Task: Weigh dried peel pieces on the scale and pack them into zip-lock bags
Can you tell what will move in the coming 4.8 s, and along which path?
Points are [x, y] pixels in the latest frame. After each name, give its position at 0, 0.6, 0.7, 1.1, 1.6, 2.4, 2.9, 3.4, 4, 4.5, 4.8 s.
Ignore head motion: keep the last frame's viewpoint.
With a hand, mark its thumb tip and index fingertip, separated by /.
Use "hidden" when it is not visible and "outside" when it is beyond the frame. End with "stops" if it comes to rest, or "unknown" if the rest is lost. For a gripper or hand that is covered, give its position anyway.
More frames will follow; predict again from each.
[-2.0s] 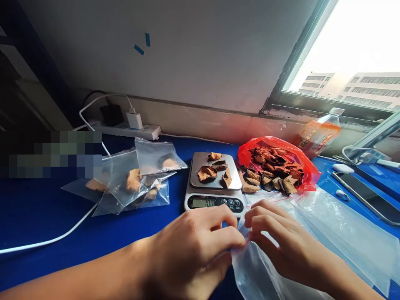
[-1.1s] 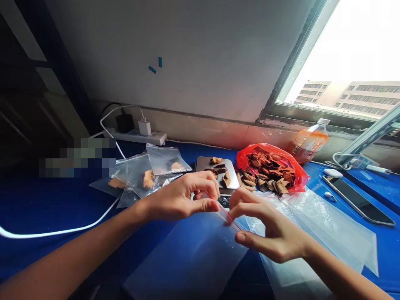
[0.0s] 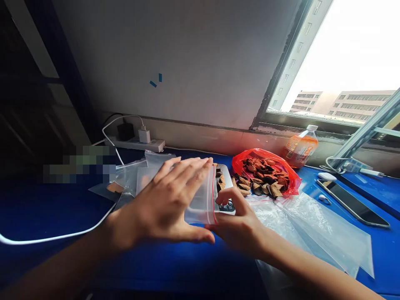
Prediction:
clear zip-lock bag: [184, 196] [195, 218] [194, 222] [188, 209] [176, 184] [175, 183] [174, 184] [168, 182] [161, 170] stops
bunch of dark dried peel pieces: [221, 180] [221, 180] [221, 180] [221, 180] [221, 180] [217, 175] [217, 174] [207, 170] hidden hidden hidden
left hand: [213, 241]/[213, 164] [203, 247]/[227, 196] [204, 252]/[228, 195] [204, 232]/[222, 187] [194, 203]/[205, 160] [194, 202]/[206, 162] [195, 204]/[207, 161] [202, 197]/[197, 144] [190, 172]/[176, 127] [191, 173]/[178, 130] [191, 173]/[178, 131]
right hand: [209, 220]/[208, 224] [214, 226]/[200, 229] [204, 236]/[196, 227] [211, 215]/[203, 215] [223, 186]/[212, 172] [220, 180]/[212, 168] [220, 178]/[213, 173] [211, 172]/[204, 166] [203, 161]/[198, 145] [212, 168]/[208, 165] [211, 171]/[204, 169]

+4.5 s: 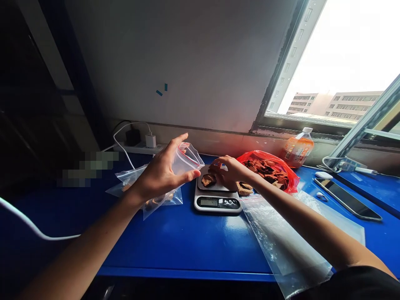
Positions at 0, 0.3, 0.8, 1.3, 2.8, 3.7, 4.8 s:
clear zip-lock bag: [174, 172] [172, 172] [173, 172] [172, 176] [215, 203] [215, 227] [196, 210]
bunch of dark dried peel pieces: hidden hidden hidden hidden [217, 231] [215, 259] [190, 243]
bunch of curled dried peel pieces: [209, 178] [208, 178] [209, 179] [215, 166] [219, 214] [221, 235] [200, 223]
left hand: [201, 173]/[187, 135] [201, 173]/[187, 136] [201, 175]/[189, 137] [203, 177]/[192, 140] [202, 168]/[197, 171] [210, 177]/[206, 180] [193, 163]/[191, 167]
right hand: [216, 169]/[212, 166] [216, 172]/[210, 170] [213, 190]/[205, 169] [218, 171]/[212, 154] [229, 170]/[233, 165] [210, 179]/[200, 164] [232, 181]/[233, 171]

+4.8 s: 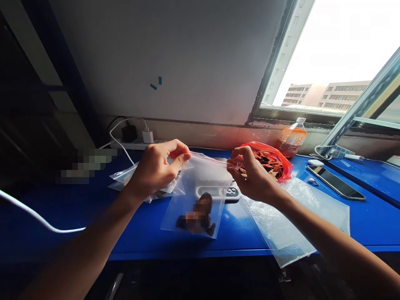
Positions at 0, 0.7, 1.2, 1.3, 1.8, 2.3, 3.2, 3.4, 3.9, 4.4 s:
clear zip-lock bag: [198, 197] [158, 155] [158, 174] stops
bunch of dark dried peel pieces: [195, 223] [159, 167] hidden hidden hidden hidden hidden hidden hidden hidden
bunch of curled dried peel pieces: [204, 204] [165, 157] hidden hidden hidden hidden hidden hidden hidden hidden
tan dried peel piece: hidden hidden hidden hidden hidden hidden hidden [260, 154] [226, 166] [217, 168]
left hand: [192, 155]/[191, 159] [147, 124]/[145, 124] [170, 140]/[167, 131] [172, 144]/[170, 135] [176, 159]/[175, 153] [177, 167]/[177, 166] [178, 168]/[178, 166] [179, 168]/[179, 167] stops
right hand: [230, 170]/[231, 161] [282, 165]/[272, 163] [267, 160]/[259, 159] [270, 160]/[261, 159] [269, 161]/[261, 158] [273, 162]/[265, 159] [260, 156]/[259, 159] [258, 152]/[258, 156] [236, 169]/[230, 173] [222, 166]/[221, 171]

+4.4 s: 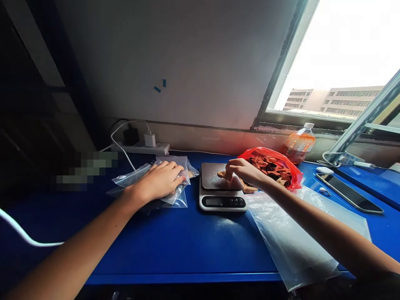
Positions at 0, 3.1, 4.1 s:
left hand: [184, 176]/[183, 172] [180, 175]/[183, 173] [186, 184]/[185, 179]
right hand: [228, 172]/[227, 178] [262, 169]/[267, 173] [273, 165]/[273, 167]

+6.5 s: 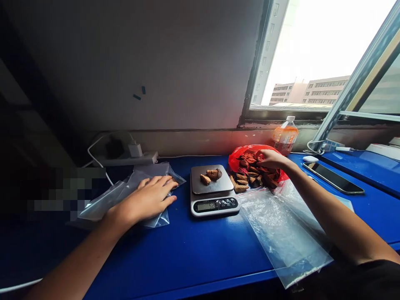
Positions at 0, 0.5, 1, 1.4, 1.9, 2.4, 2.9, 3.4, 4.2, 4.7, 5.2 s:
dark dried peel piece: hidden [250, 161] [231, 173] [224, 177] [219, 179] stops
right hand: [260, 163]/[255, 160] [252, 160]/[247, 159] [234, 172]/[227, 171] [229, 178]/[218, 174] [230, 176]/[223, 164] [266, 153]/[269, 146] [261, 158]/[257, 157] [255, 174]/[257, 180] [248, 165]/[246, 169] [243, 166]/[240, 169] [249, 161]/[242, 159]

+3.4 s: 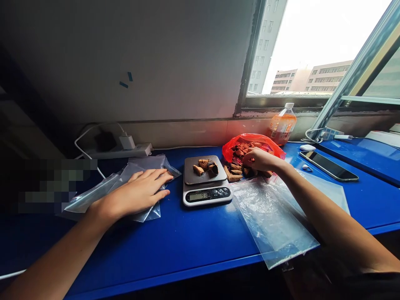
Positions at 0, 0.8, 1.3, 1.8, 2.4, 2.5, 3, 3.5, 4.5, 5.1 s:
small dried peel piece: hidden hidden hidden [240, 147] [235, 149] [235, 150] [231, 153] [219, 155] [210, 162] [210, 162]
right hand: [249, 163]/[252, 170] [243, 155]/[241, 159] [238, 156]/[235, 159] [244, 151]/[237, 149] [239, 151]/[235, 149] [242, 152]/[237, 150] [232, 155]/[229, 152] [218, 155]/[220, 155] unknown

